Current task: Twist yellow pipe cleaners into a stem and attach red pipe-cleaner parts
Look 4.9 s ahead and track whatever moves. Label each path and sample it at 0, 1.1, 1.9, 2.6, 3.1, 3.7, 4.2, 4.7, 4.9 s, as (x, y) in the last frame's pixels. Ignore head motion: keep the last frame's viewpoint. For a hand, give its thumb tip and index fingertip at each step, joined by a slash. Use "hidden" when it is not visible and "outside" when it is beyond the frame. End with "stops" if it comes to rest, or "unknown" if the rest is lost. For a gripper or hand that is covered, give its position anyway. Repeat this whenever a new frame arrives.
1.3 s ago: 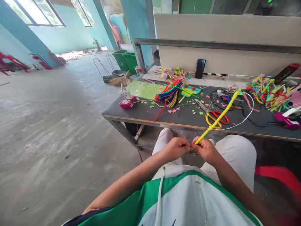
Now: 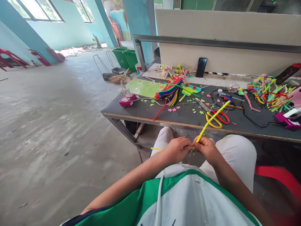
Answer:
yellow pipe-cleaner-wrapped wire stem: (212, 119) (211, 106) (203, 97) (187, 100) (181, 103) (176, 100) (176, 101) (191, 95) (191, 95)
single yellow pipe cleaner: (158, 149) (190, 138) (206, 151) (209, 155) (211, 159) (205, 156) (201, 154) (232, 177) (231, 177)
left hand: (190, 147)/(191, 150) (188, 139)/(188, 136) (188, 134)/(189, 134) (191, 133)/(195, 129) (189, 138)/(189, 139) (184, 140)/(182, 142) (182, 136)/(179, 138) (203, 137)/(196, 136) (205, 135)/(196, 135)
right hand: (193, 142)/(194, 145) (194, 133)/(194, 138) (190, 125)/(192, 132) (189, 137)/(190, 141) (186, 144)/(186, 145) (184, 142)/(186, 145) (184, 137)/(182, 141) (195, 138)/(194, 142) (195, 137)/(195, 141)

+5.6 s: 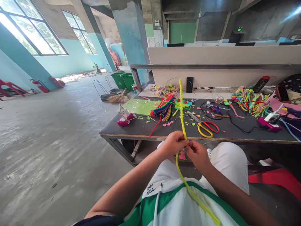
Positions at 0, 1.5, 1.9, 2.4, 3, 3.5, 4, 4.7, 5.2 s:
yellow pipe-cleaner-wrapped wire stem: (182, 110) (183, 117) (182, 116) (191, 108) (197, 111) (192, 114) (197, 120) (194, 123) (195, 123)
single yellow pipe cleaner: (187, 186) (183, 191) (186, 186) (192, 179) (178, 153) hidden hidden hidden hidden
left hand: (187, 142)/(183, 144) (192, 150)/(189, 149) (189, 148)/(184, 148) (194, 144)/(188, 137) (186, 139)/(185, 135) (189, 144)/(188, 146) (187, 149)/(189, 151) (190, 150)/(192, 153) (191, 150)/(192, 153)
right hand: (185, 146)/(187, 151) (190, 153)/(187, 155) (186, 152)/(186, 152) (189, 137)/(190, 139) (191, 133)/(191, 136) (189, 141)/(189, 143) (191, 137)/(191, 137) (192, 138)/(192, 141) (191, 139)/(192, 143)

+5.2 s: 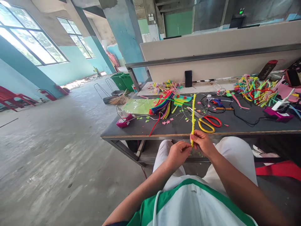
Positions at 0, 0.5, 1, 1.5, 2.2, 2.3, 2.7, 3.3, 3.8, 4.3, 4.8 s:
yellow pipe-cleaner-wrapped wire stem: (193, 119) (193, 119) (193, 120) (199, 119) (202, 118) (201, 119) (199, 117) (220, 117) (214, 117) (219, 117) (203, 117)
single yellow pipe cleaner: hidden hidden hidden hidden hidden hidden hidden (192, 143) (186, 142) (180, 160) (187, 147)
left hand: (191, 148)/(193, 151) (190, 149)/(192, 151) (191, 148)/(191, 153) (191, 149)/(191, 152) (192, 148)/(191, 149) (192, 149)/(192, 150) (191, 149)/(191, 151) (191, 150)/(193, 150) (181, 144)/(183, 144) (191, 155)/(193, 157) (191, 151)/(190, 145)
right hand: (191, 136)/(192, 140) (190, 137)/(192, 140) (191, 137)/(191, 140) (193, 135)/(192, 135) (194, 133)/(195, 136) (193, 134)/(195, 136) (192, 135)/(194, 137) (199, 129)/(199, 131) (199, 130)/(200, 132) (200, 128)/(201, 130) (192, 134)/(194, 137)

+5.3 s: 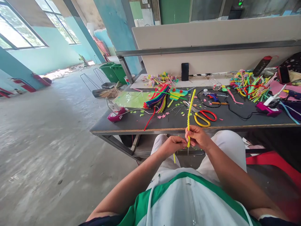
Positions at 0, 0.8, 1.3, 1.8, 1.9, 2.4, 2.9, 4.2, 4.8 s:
yellow pipe-cleaner-wrapped wire stem: (190, 116) (198, 117) (209, 111) (211, 113) (213, 113) (196, 110) (225, 124) (200, 111) (200, 115)
single yellow pipe cleaner: (174, 157) (176, 153) (184, 147) (160, 156) (159, 153) (157, 140) (173, 164) (156, 151) (182, 140)
left hand: (188, 145)/(188, 148) (183, 141)/(183, 143) (183, 149)/(183, 152) (182, 151)/(187, 144) (182, 151)/(186, 144) (163, 138)/(169, 133) (176, 142)/(186, 149) (181, 149)/(184, 144) (181, 143)/(184, 146)
right hand: (187, 132)/(188, 134) (187, 138)/(186, 138) (187, 141)/(188, 142) (188, 134)/(190, 135) (188, 134)/(189, 135) (182, 138)/(184, 139) (185, 137)/(184, 138) unknown

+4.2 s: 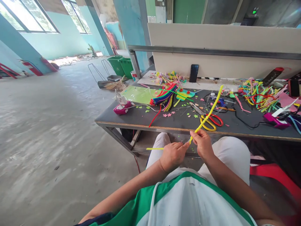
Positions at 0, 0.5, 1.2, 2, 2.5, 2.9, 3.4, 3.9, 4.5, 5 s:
yellow pipe-cleaner-wrapped wire stem: (209, 114) (210, 118) (225, 114) (219, 110) (208, 111) (205, 113) (181, 123) (143, 119) (145, 116) (138, 119)
single yellow pipe cleaner: (160, 149) (188, 141) (187, 146) (154, 148) (195, 144) (193, 149) (183, 142) (157, 130) (162, 131) (164, 121)
scissors with red and yellow handles: (206, 118) (206, 118) (206, 118) (206, 118) (206, 118) (206, 118) (206, 118) (203, 117) (214, 112) (202, 133)
left hand: (186, 150)/(189, 145) (187, 144)/(189, 148) (184, 151)/(187, 150) (184, 144)/(182, 147) (200, 139)/(193, 144) (195, 142)/(194, 146) (186, 137)/(186, 139) (164, 121)/(162, 121) (164, 115)/(162, 116) (164, 110)/(160, 113)

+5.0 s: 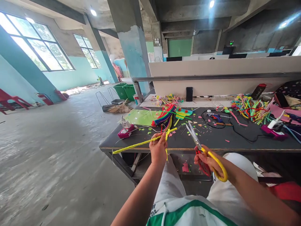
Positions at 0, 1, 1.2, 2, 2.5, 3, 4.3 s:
yellow pipe-cleaner-wrapped wire stem: (143, 143) (156, 148) (156, 148) (164, 145) (164, 146) (158, 139) (206, 131)
single yellow pipe cleaner: (166, 143) (181, 146) (180, 145) (183, 144) (183, 145) (172, 156) (196, 157)
scissors with red and yellow handles: (203, 152) (200, 155) (199, 154) (198, 153) (198, 154) (210, 142) (216, 140)
left hand: (166, 133)/(163, 135) (177, 142)/(174, 143) (177, 142)/(174, 143) (181, 141)/(179, 142) (181, 141)/(179, 142) (174, 140)/(172, 141) (195, 154)/(193, 158)
right hand: (199, 155)/(196, 150) (196, 153)/(192, 155) (196, 153)/(192, 154) (193, 152)/(194, 155) (195, 155)/(194, 155) (209, 147)/(209, 140) (204, 150)/(204, 152)

